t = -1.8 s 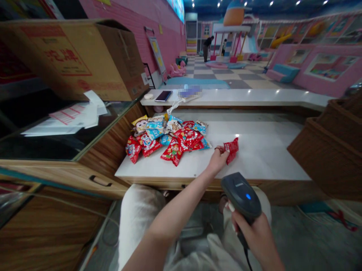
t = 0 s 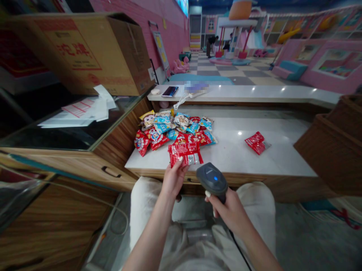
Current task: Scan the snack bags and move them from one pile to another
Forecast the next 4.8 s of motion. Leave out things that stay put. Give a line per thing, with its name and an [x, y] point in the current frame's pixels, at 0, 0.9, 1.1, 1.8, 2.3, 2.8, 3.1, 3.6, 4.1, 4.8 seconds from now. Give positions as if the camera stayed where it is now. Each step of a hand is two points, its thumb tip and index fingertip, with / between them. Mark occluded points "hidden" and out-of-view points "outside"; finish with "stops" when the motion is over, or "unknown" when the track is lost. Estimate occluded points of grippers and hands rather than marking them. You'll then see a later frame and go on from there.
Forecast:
dark gray barcode scanner: [213, 181] [220, 184] [235, 187] [226, 181] [220, 181] [218, 174] [219, 172] [222, 175] [252, 184] [239, 180]
red snack bag: [185, 154] [200, 148] [230, 147] [257, 143] stops
red snack bag: [201, 138] [201, 138] [201, 138] [201, 138] [195, 147] [197, 151] [196, 150] [197, 150] [245, 142] [244, 140]
left hand: [181, 156]/[180, 156] [192, 152]/[192, 154] [223, 145]/[220, 145] [198, 147]/[199, 135] [189, 142]/[189, 141] [196, 147]/[195, 147] [198, 148]/[196, 146] [198, 148]/[195, 148] [245, 147]/[245, 136] [211, 144]/[212, 137]
right hand: [207, 193]/[208, 197] [213, 197]/[214, 204] [224, 198]/[230, 212] [216, 192]/[221, 203] [214, 193]/[213, 196] [211, 183]/[214, 188] [213, 182]/[215, 189] [215, 186]/[217, 192] [240, 193]/[247, 210] [229, 190]/[236, 204]

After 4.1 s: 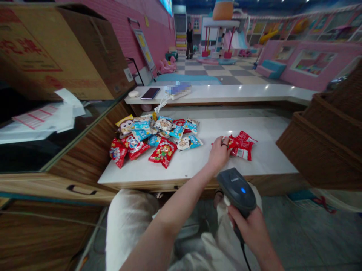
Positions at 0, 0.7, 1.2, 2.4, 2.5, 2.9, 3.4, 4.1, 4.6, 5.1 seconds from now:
dark gray barcode scanner: [237, 190] [223, 189] [206, 188] [205, 190] [212, 190] [240, 193] [224, 194] [205, 193] [192, 188] [189, 186]
red snack bag: [230, 145] [239, 138] stops
blue snack bag: [190, 142] [191, 143] [179, 157] [185, 158] [190, 156] [234, 140] [230, 139] stops
red snack bag: [163, 152] [163, 152] [163, 152] [163, 152] [163, 152] [163, 152] [163, 152] [168, 153] [174, 155] [176, 155]
left hand: [230, 149]/[230, 138] [196, 149]/[197, 141] [175, 148]/[179, 151] [183, 153]/[183, 156] [189, 150]/[190, 151] [238, 150]/[233, 135] [195, 154]/[193, 142] [165, 151]/[168, 149] [172, 153]/[174, 154] [171, 155]/[171, 151]
right hand: [225, 202]/[233, 221] [212, 201]/[220, 216] [199, 202]/[203, 210] [201, 204]/[203, 211] [205, 205]/[208, 214] [229, 204]/[237, 222] [216, 206]/[223, 222] [196, 208]/[198, 216] [187, 201]/[188, 204] [185, 201]/[187, 205]

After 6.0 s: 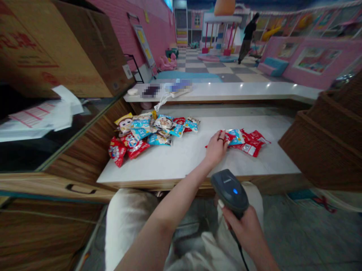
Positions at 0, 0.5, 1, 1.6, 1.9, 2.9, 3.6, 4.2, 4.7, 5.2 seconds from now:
dark gray barcode scanner: [230, 192] [228, 186] [226, 187] [205, 185] [205, 184] [231, 187] [219, 185] [209, 187] [198, 182] [198, 179]
red snack bag: [218, 141] [226, 143] stops
blue snack bag: [192, 124] [196, 124] [200, 124] [184, 152] [185, 154] [228, 133] [215, 137] stops
blue snack bag: [164, 123] [164, 123] [164, 123] [164, 123] [164, 123] [164, 123] [165, 123] [187, 151] stops
left hand: [228, 142]/[225, 131] [201, 131]/[207, 120] [197, 129]/[200, 122] [174, 145]/[176, 148] [174, 146]/[178, 147] [233, 140]/[230, 128] [168, 127]/[171, 120] [178, 149]/[178, 147] [176, 152]/[178, 147] [176, 153]/[178, 146]
right hand: [221, 204]/[229, 222] [222, 197]/[226, 212] [220, 199]/[225, 213] [201, 199]/[202, 201] [201, 197]/[203, 202] [223, 198]/[229, 214] [214, 198]/[219, 211] [204, 200]/[205, 205] [194, 195]/[195, 196] [194, 193]/[196, 198]

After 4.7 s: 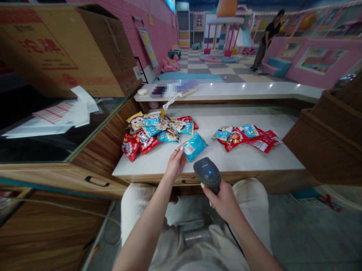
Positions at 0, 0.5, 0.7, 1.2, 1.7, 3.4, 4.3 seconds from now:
dark gray barcode scanner: [207, 174] [207, 171] [208, 172] [225, 177] [233, 177] [206, 174] [235, 175]
blue snack bag: [194, 147] [194, 146] [194, 147] [208, 128] [243, 122] stops
blue snack bag: [187, 128] [187, 128] [187, 128] [187, 128] [187, 128] [191, 145] [233, 129]
left hand: [185, 147]/[186, 143] [186, 148]/[187, 142] [186, 147]/[187, 142] [204, 131]/[204, 126] [216, 136]/[220, 123] [187, 143]/[186, 144] [236, 140]/[230, 126]
right hand: [204, 185]/[205, 187] [204, 183]/[205, 189] [204, 184]/[206, 189] [220, 188]/[223, 197] [227, 189]/[235, 203] [204, 185]/[204, 186] [230, 185]/[234, 197]

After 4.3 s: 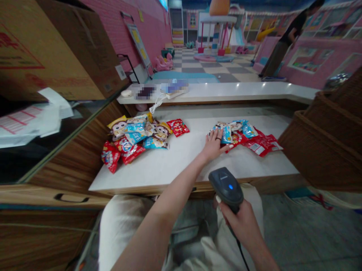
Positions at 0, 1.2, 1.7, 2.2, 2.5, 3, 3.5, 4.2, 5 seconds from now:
dark gray barcode scanner: [226, 188] [204, 190] [196, 187] [196, 187] [205, 188] [225, 190] [216, 191] [205, 194] [200, 188]
red snack bag: [178, 127] [178, 158] [178, 164] [175, 167] [177, 163] [215, 141] [208, 151] stops
blue snack bag: [136, 126] [136, 126] [136, 126] [136, 126] [136, 126] [136, 126] [136, 126] [151, 132] [179, 157]
left hand: [229, 145]/[222, 130] [169, 159]/[172, 152] [174, 156]/[179, 152] [174, 157]/[180, 152] [175, 152]/[181, 149] [229, 155]/[224, 136] [160, 134]/[158, 120] [137, 130]/[144, 129] [167, 150]/[170, 154]
right hand: [221, 201]/[226, 214] [199, 205]/[201, 209] [192, 200]/[194, 203] [192, 200]/[193, 200] [199, 203]/[202, 208] [217, 203]/[225, 219] [207, 205]/[215, 219] [197, 208]/[202, 218] [196, 203]/[198, 207]

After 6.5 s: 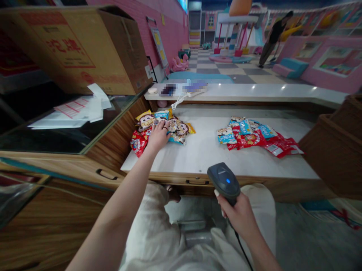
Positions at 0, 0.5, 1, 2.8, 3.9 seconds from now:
dark gray barcode scanner: [224, 183] [221, 182] [214, 178] [241, 183] [225, 182]
blue snack bag: [166, 128] [177, 135] [189, 150] [244, 128] [242, 130]
yellow snack bag: [184, 128] [184, 128] [184, 128] [184, 128] [193, 135]
left hand: [170, 134]/[169, 122] [176, 133]/[177, 131] [190, 148]/[189, 146] [243, 139]/[245, 126] [189, 133]/[191, 134]
right hand: [217, 194]/[222, 207] [214, 193]/[215, 201] [209, 188]/[211, 194] [233, 193]/[239, 206] [219, 194]/[222, 204]

